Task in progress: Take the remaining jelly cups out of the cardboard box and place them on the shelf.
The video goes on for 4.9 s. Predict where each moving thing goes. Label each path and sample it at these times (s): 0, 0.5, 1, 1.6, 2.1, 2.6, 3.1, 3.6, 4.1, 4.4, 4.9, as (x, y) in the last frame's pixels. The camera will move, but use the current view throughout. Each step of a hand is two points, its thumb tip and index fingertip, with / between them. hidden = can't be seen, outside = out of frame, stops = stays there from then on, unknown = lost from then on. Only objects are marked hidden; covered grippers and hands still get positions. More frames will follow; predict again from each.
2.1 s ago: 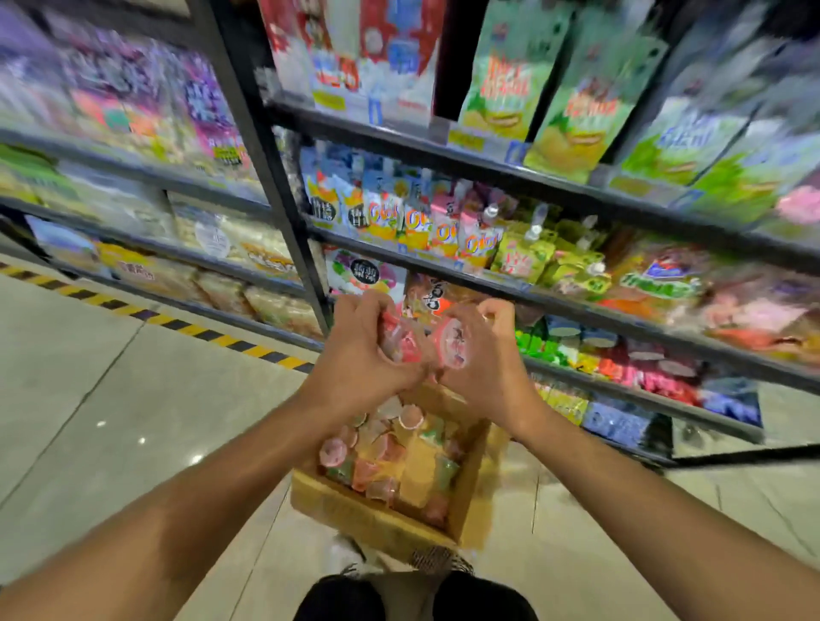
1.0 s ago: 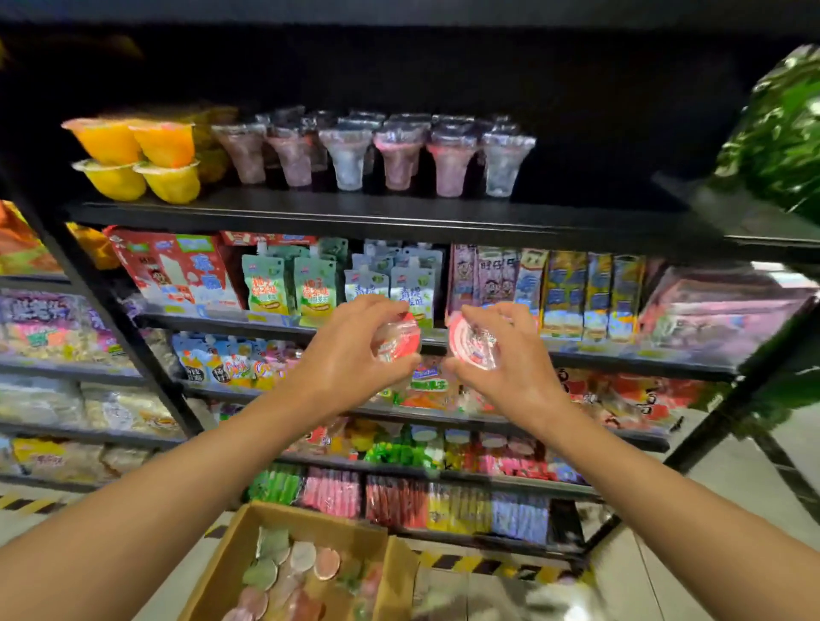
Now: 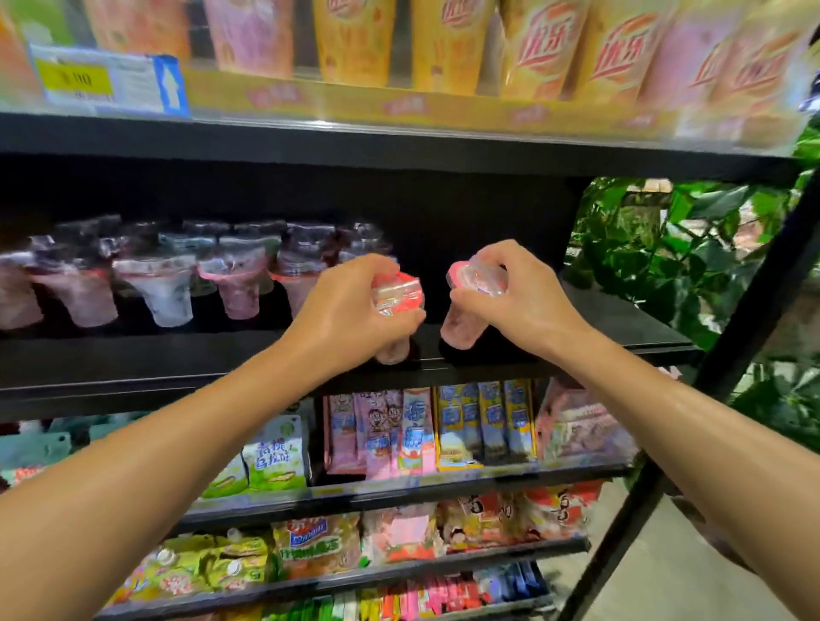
pink jelly cup with red lid: (397, 311) (452, 292) (458, 287) (469, 284) (462, 288) (462, 288) (456, 279) (442, 271) (428, 260) (426, 254) (422, 249)
pink jelly cup with pink lid: (470, 301) (507, 290) (499, 286) (505, 285) (516, 285) (516, 285) (507, 277) (488, 268) (474, 259) (472, 253) (465, 248)
left hand: (422, 310)/(402, 266) (477, 283)/(445, 249) (478, 275)/(451, 246) (478, 291)/(449, 250) (496, 363)/(475, 311) (496, 346)/(464, 306) (488, 337)/(457, 299) (473, 326)/(447, 300) (458, 308)/(439, 280) (451, 304)/(433, 274) (455, 297)/(430, 265)
right hand: (452, 291)/(476, 258) (491, 283)/(501, 262) (483, 290)/(485, 253) (498, 274)/(494, 245) (522, 348)/(521, 308) (506, 336)/(505, 300) (503, 327)/(497, 296) (483, 314)/(474, 288) (469, 302)/(463, 279) (466, 295)/(461, 273) (460, 288)/(456, 266)

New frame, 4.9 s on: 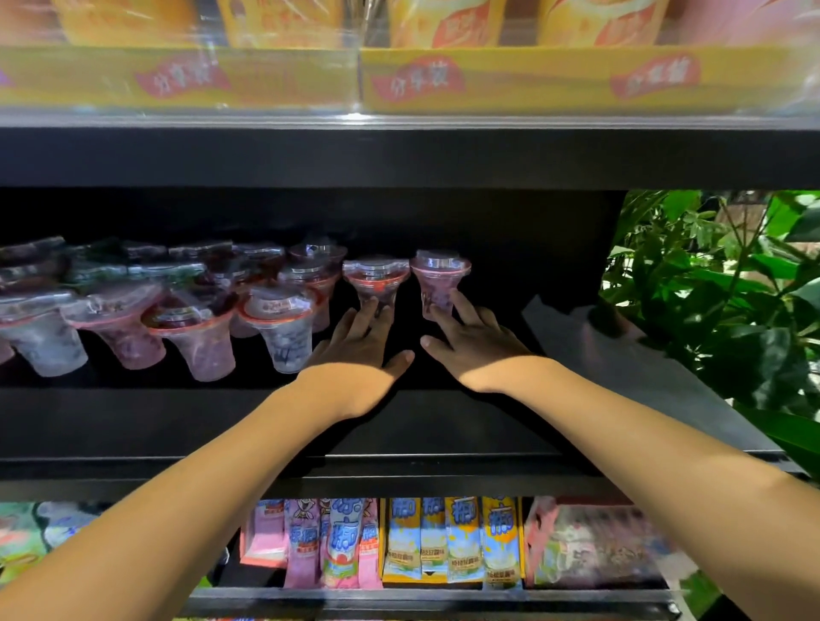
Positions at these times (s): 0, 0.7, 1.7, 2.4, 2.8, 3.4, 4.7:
pink jelly cup with red lid: (375, 282) (375, 270) (375, 263) (377, 270) stops
left hand: (409, 349)/(386, 302) (410, 329)/(391, 289) (410, 314)/(389, 275) (408, 341)/(393, 297) (407, 379)/(393, 326) outside/(115, 606) outside
right hand: (421, 336)/(427, 303) (423, 325)/(431, 284) (421, 322)/(429, 283) (431, 340)/(444, 300) (438, 367)/(452, 323) outside/(260, 498) outside

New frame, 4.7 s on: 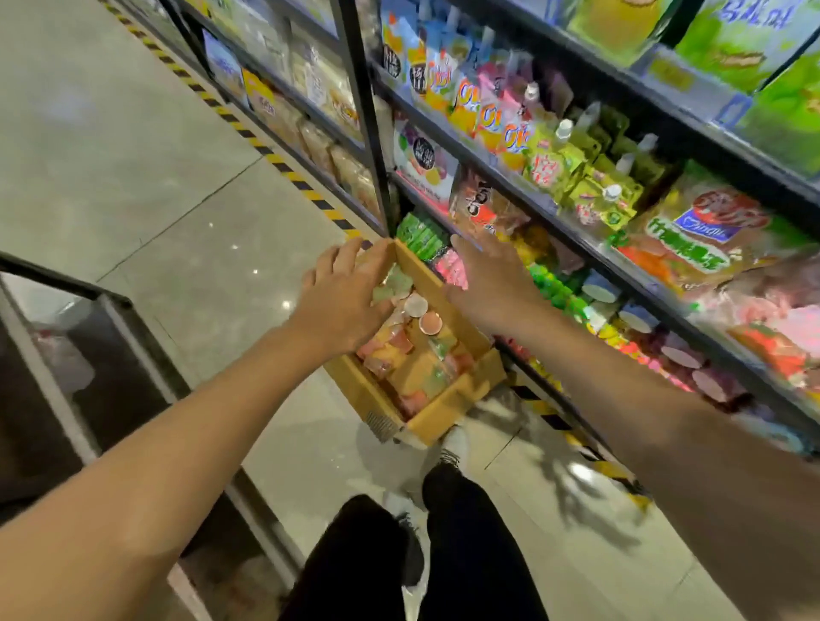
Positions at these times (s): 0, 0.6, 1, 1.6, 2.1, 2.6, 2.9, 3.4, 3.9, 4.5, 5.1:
pink jelly cup: hidden hidden (403, 339) (403, 339) (405, 337) (393, 313) (382, 294) (324, 191) outside hidden hidden
green jelly cup: hidden hidden (435, 347) (435, 347) (429, 347) (419, 325) (413, 308) (418, 223) outside hidden hidden
left hand: (396, 293)/(383, 238) (396, 314)/(391, 289) (399, 335)/(404, 311) (396, 340)/(412, 325) (403, 340)/(412, 325) (388, 322)/(393, 297) (377, 308)/(383, 276) (327, 229)/(342, 144) outside unknown
right hand: (443, 284)/(458, 231) (421, 311)/(431, 289) (428, 340)/(427, 316) (445, 347)/(434, 336) (430, 359)/(426, 337) (417, 339)/(427, 312) (408, 324)/(426, 291) (395, 255)/(455, 185) (687, 99)/outside unknown

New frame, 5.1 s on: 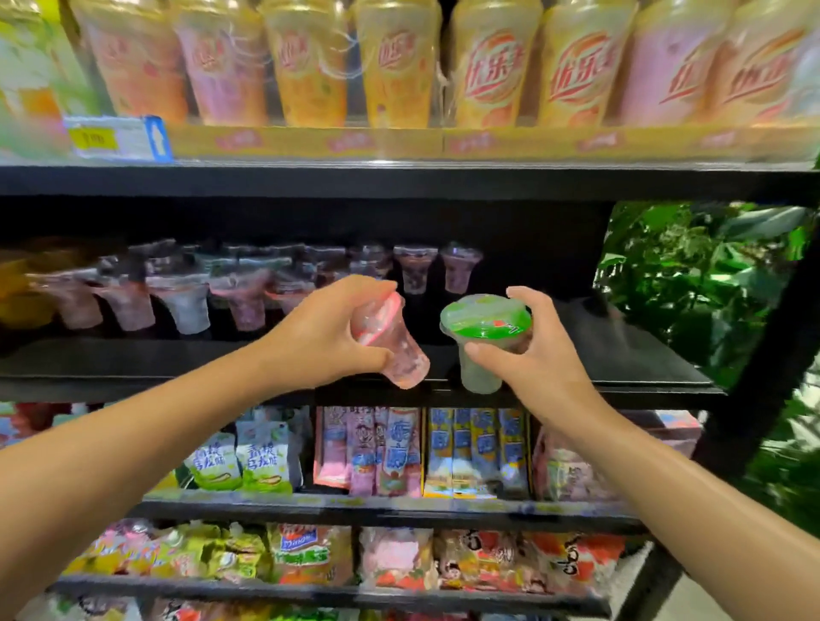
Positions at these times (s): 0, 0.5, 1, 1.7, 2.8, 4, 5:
pink jelly cup: (391, 339) (425, 318) (441, 307) (442, 307) (438, 300) (419, 277) (420, 283)
green jelly cup: (484, 334) (494, 314) (496, 304) (499, 303) (497, 304) (468, 280) (469, 281)
left hand: (395, 356)/(399, 294) (428, 330)/(437, 285) (447, 319)/(452, 273) (436, 324)/(424, 282) (476, 359)/(456, 325) (452, 326)/(433, 296) (441, 339)/(433, 304)
right hand: (466, 347)/(503, 287) (478, 320)/(512, 285) (484, 314)/(509, 275) (493, 328)/(520, 270) (491, 354)/(490, 323) (462, 325)/(463, 294) (453, 340)/(460, 312)

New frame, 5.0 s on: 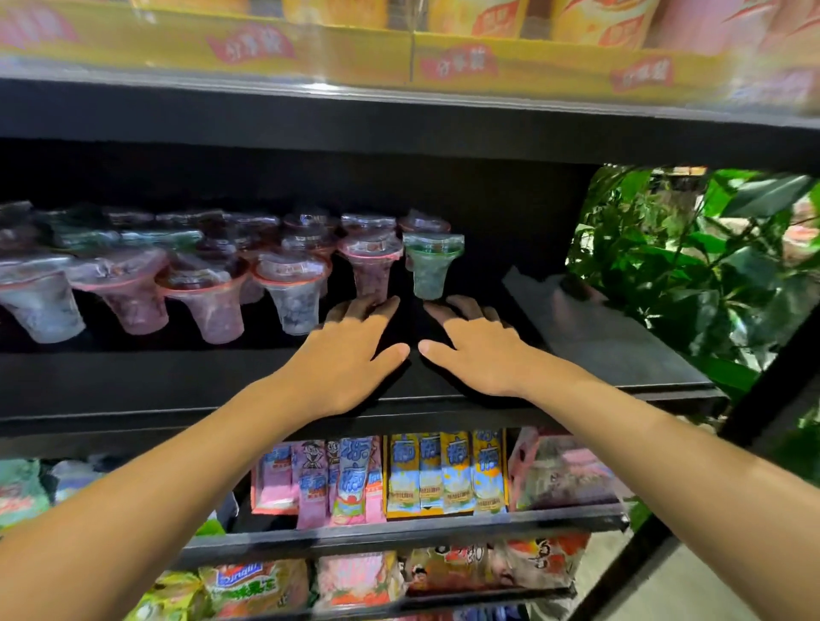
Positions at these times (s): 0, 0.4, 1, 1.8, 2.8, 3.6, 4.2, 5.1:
left hand: (404, 344)/(392, 296) (364, 387)/(350, 318) outside outside outside outside outside outside
right hand: (418, 342)/(425, 303) (399, 375)/(401, 313) outside outside outside outside outside outside

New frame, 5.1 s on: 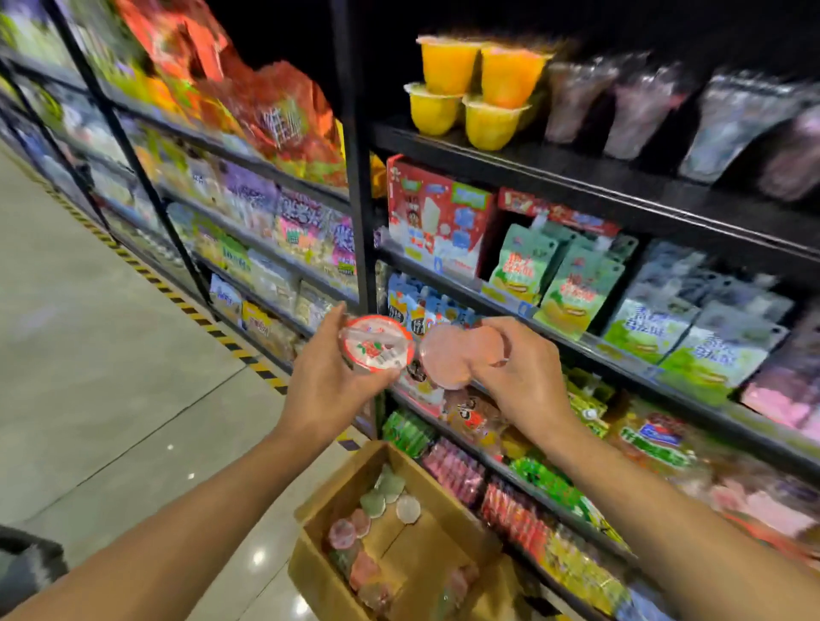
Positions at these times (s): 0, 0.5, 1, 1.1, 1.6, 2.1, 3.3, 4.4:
clear jelly cup with red rim: (377, 346) (611, 320) outside outside outside outside outside outside
peach-pink jelly cup: (459, 353) (757, 331) outside outside outside outside outside outside
left hand: (401, 372)/(345, 302) (632, 371)/(555, 249) outside outside outside outside outside outside
right hand: (467, 361)/(482, 325) (769, 345)/(812, 291) outside outside outside outside outside outside

